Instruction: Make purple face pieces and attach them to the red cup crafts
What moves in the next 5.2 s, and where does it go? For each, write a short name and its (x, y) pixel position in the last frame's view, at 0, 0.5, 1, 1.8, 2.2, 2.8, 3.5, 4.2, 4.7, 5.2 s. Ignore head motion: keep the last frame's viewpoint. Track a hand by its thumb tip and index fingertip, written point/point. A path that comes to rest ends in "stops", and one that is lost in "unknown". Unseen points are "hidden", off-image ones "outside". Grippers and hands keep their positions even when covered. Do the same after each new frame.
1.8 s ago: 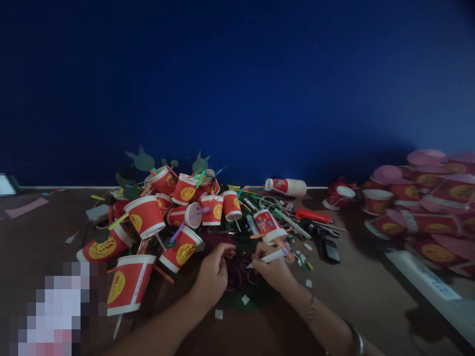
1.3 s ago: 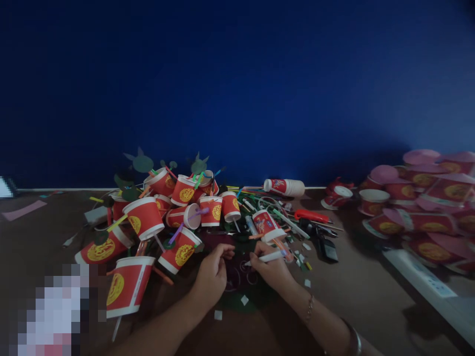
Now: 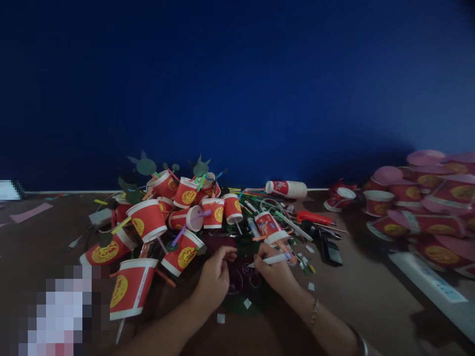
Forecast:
left hand: (225, 265)/(237, 254) (225, 266)/(236, 254) (225, 265)/(236, 253) (225, 264)/(237, 253) (226, 265)/(237, 254) (226, 264)/(238, 254) (235, 268)/(240, 251) (237, 277)/(242, 253) stops

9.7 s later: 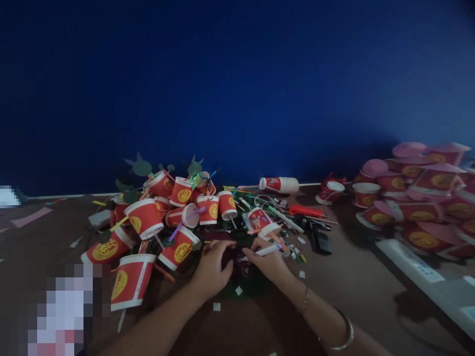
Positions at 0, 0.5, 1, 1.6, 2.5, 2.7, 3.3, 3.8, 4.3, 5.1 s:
white marker pen: (263, 252) (267, 254) (267, 258) (257, 269) (264, 261) (237, 250) (243, 244) (241, 249) (240, 247) (238, 246)
dark purple paper sheet: (238, 262) (236, 263) (239, 261) (225, 264) (231, 265) stops
left hand: (229, 261)/(236, 245) (217, 243)/(224, 239) (229, 254)/(228, 251) (201, 259)/(213, 243) (205, 260)/(218, 246) (204, 258)/(216, 246) (200, 263)/(209, 258) stops
right hand: (244, 249)/(253, 256) (247, 245)/(246, 252) (250, 249)/(242, 249) (244, 263)/(234, 252) (248, 249)/(239, 244) (241, 235)/(223, 248) (227, 241)/(232, 248) (229, 248)/(236, 250) (228, 248)/(235, 251) (225, 246)/(233, 249)

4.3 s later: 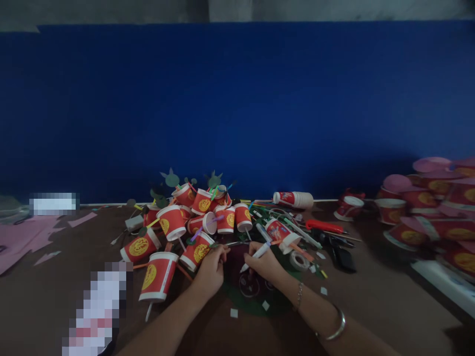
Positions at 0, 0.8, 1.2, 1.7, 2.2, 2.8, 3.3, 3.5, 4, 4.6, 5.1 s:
right hand: (245, 256)/(251, 259) (241, 253)/(249, 257) (240, 252)/(248, 256) (241, 251)/(249, 255) (244, 252)/(251, 256) (248, 256)/(252, 256) (253, 252)/(257, 254) stops

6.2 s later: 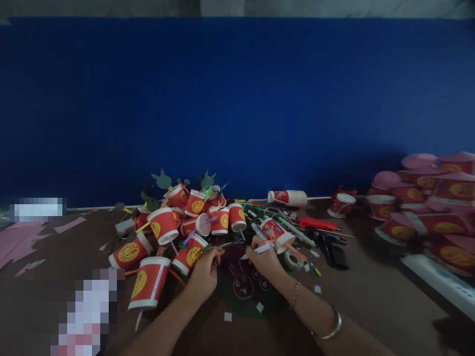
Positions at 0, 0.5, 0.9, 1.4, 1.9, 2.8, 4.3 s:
white marker pen: (259, 249) (259, 250) (259, 250) (261, 250) (259, 252) (253, 254) (250, 255)
right hand: (248, 248)/(253, 252) (248, 247)/(253, 252) (248, 247)/(253, 252) (250, 250)/(256, 253) (250, 253)/(256, 254) (239, 255)/(247, 258) (236, 255)/(244, 259)

